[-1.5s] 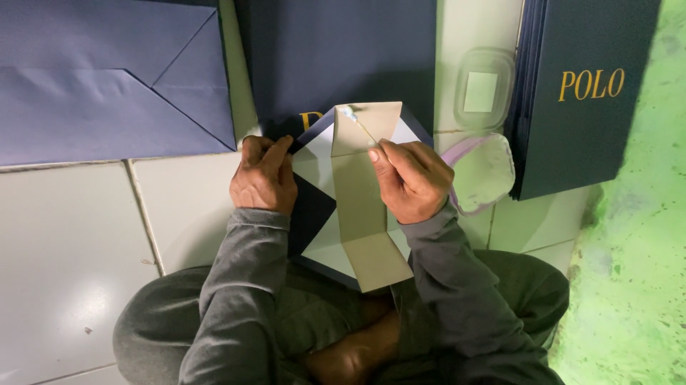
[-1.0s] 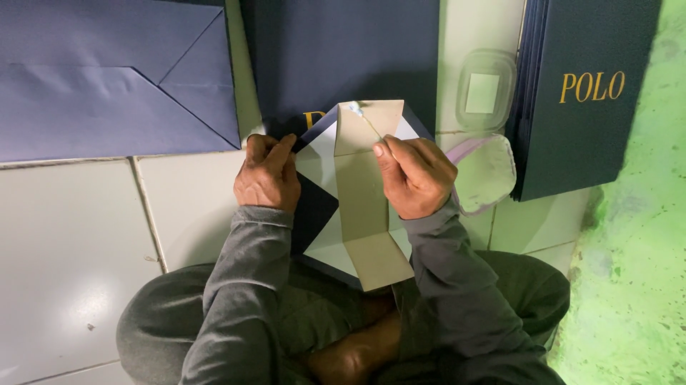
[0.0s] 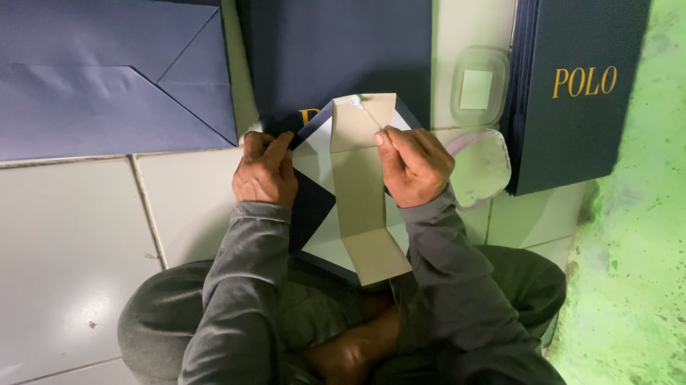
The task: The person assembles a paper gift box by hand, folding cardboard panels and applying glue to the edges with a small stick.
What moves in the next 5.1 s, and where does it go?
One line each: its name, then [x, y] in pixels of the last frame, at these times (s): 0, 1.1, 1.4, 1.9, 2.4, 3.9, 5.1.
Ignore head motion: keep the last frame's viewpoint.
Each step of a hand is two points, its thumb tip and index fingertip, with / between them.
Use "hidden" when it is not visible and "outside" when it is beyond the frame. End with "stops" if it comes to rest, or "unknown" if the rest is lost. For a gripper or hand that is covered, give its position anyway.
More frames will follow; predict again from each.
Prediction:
small wooden glue stick with white tip: [371, 117] [384, 112] [404, 115] [367, 121] [407, 114] [383, 117] [410, 118]
right hand: [385, 133]/[383, 136] [396, 127]/[395, 129] [409, 129]/[408, 132] [378, 136]/[378, 138] [417, 127]/[414, 133] [392, 129]/[391, 126] [423, 130]/[427, 124]

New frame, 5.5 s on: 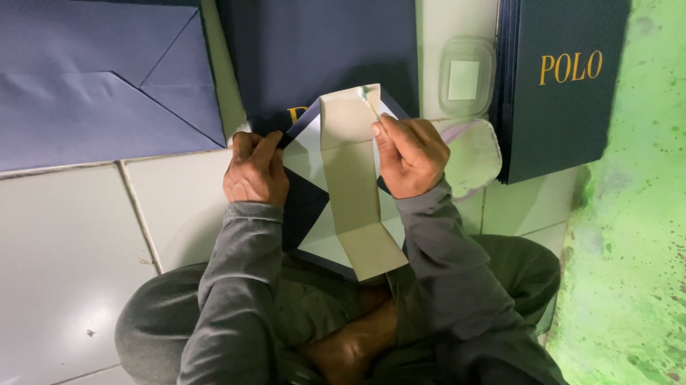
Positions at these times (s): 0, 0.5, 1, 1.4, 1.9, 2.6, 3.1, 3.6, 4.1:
small wooden glue stick with white tip: [373, 109] [341, 112] [333, 114] [372, 107] [349, 112] [374, 108] [391, 103] [389, 102] [342, 110]
right hand: [380, 123]/[381, 118] [351, 130]/[350, 122] [347, 132]/[342, 125] [382, 124]/[380, 117] [358, 130]/[353, 122] [384, 127]/[379, 120] [398, 118]/[397, 111] [393, 116]/[396, 109] [351, 131]/[347, 122]

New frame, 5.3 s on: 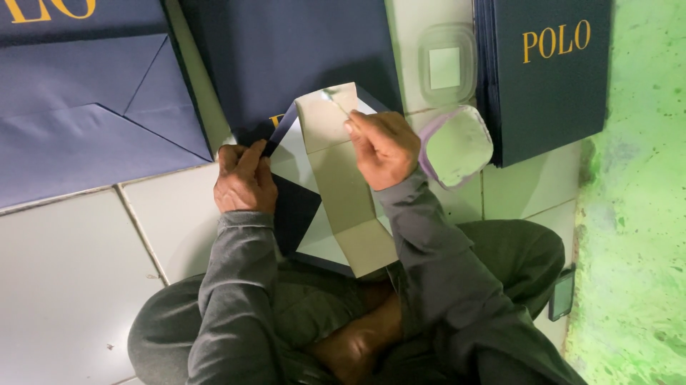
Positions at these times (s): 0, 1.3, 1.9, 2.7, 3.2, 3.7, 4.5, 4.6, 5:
small wooden glue stick with white tip: [340, 108] [306, 139] [300, 134] [303, 128] [307, 117] [298, 116] [288, 134] [282, 139] [298, 110]
left hand: [263, 161]/[263, 144] [281, 179]/[270, 189] [276, 178]/[262, 195] [267, 180]/[252, 200] [264, 183]/[248, 203] stops
right hand: [353, 125]/[351, 118] [323, 135]/[325, 136] [316, 129]/[321, 132] [320, 127]/[322, 132] [320, 119]/[322, 126] [312, 116]/[313, 119] [296, 147]/[294, 141] [294, 151]/[290, 146] [313, 120]/[311, 115]

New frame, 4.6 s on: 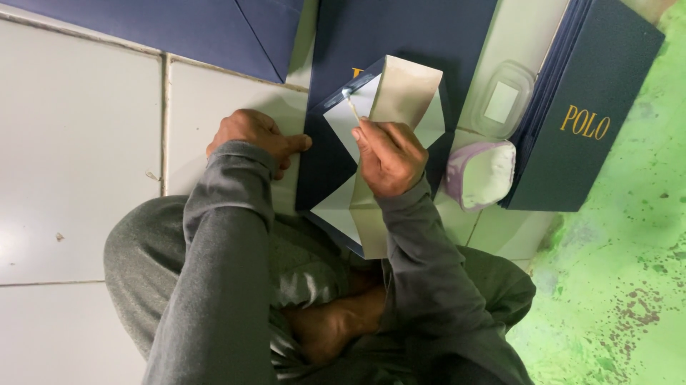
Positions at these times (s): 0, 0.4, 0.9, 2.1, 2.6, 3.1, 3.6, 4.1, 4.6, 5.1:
small wooden glue stick with white tip: [354, 110] [382, 89] [371, 99] [386, 90] [353, 111] [331, 127] [326, 125] [367, 102] [336, 118] [321, 127]
left hand: [307, 144]/[285, 156] [307, 145]/[285, 159] [308, 145]/[285, 159] [304, 147]/[283, 159] [303, 147]/[283, 160] [310, 142]/[285, 148] [315, 141]/[292, 138] [313, 141]/[288, 141] stops
right hand: [358, 127]/[360, 120] [392, 106]/[393, 100] [375, 116]/[377, 109] [392, 110]/[393, 103] [356, 130]/[357, 122] [339, 146]/[339, 137] [336, 142]/[335, 135] [379, 120]/[380, 112] [344, 133]/[345, 126] [329, 143]/[330, 136]

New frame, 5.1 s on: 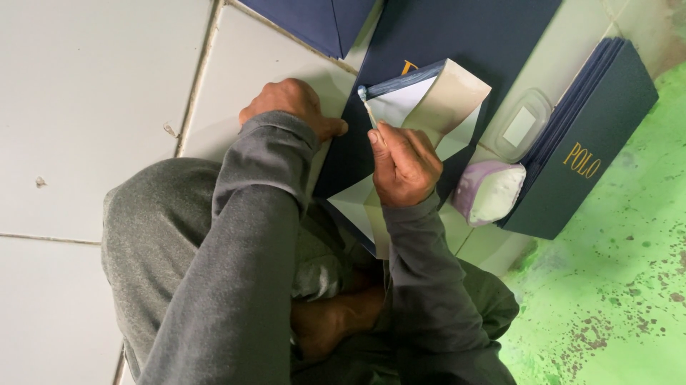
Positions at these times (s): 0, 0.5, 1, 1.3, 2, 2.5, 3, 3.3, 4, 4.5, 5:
small wooden glue stick with white tip: [370, 111] [368, 111] [397, 100] [413, 96] [368, 117] [385, 119] [402, 107] [384, 113] [400, 103] [423, 92] [429, 92]
left hand: [345, 123]/[318, 123] [344, 123]/[317, 127] [340, 123]/[312, 127] [342, 126]/[315, 133] [341, 126]/[315, 135] stops
right hand: [374, 130]/[377, 123] [372, 132]/[373, 124] [407, 121]/[408, 115] [417, 119]/[418, 112] [372, 134]/[375, 128] [394, 129]/[396, 125] [414, 119]/[412, 116] [397, 118]/[397, 117] [419, 113]/[413, 117] [435, 102]/[433, 102] [442, 105]/[438, 105]

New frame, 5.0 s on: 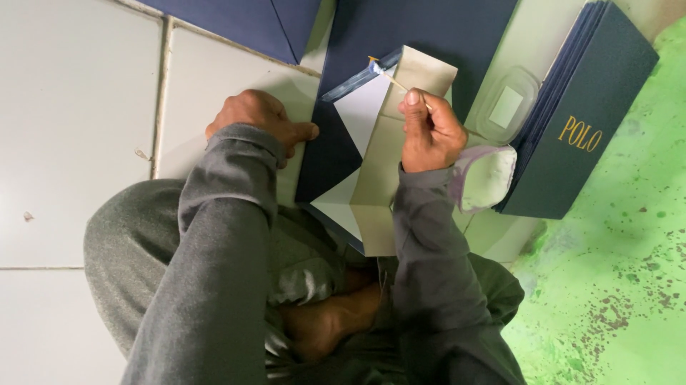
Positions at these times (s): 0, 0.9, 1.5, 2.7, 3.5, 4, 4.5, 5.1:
small wooden glue stick with white tip: [397, 83] [381, 92] [406, 65] [394, 75] [409, 67] [380, 86] [408, 62] [365, 92]
right hand: [412, 94]/[408, 95] [389, 108]/[394, 101] [416, 84]/[419, 78] [397, 104]/[389, 94] [409, 98]/[403, 87] [388, 112]/[377, 105] [411, 90]/[409, 80] [372, 121]/[362, 113]

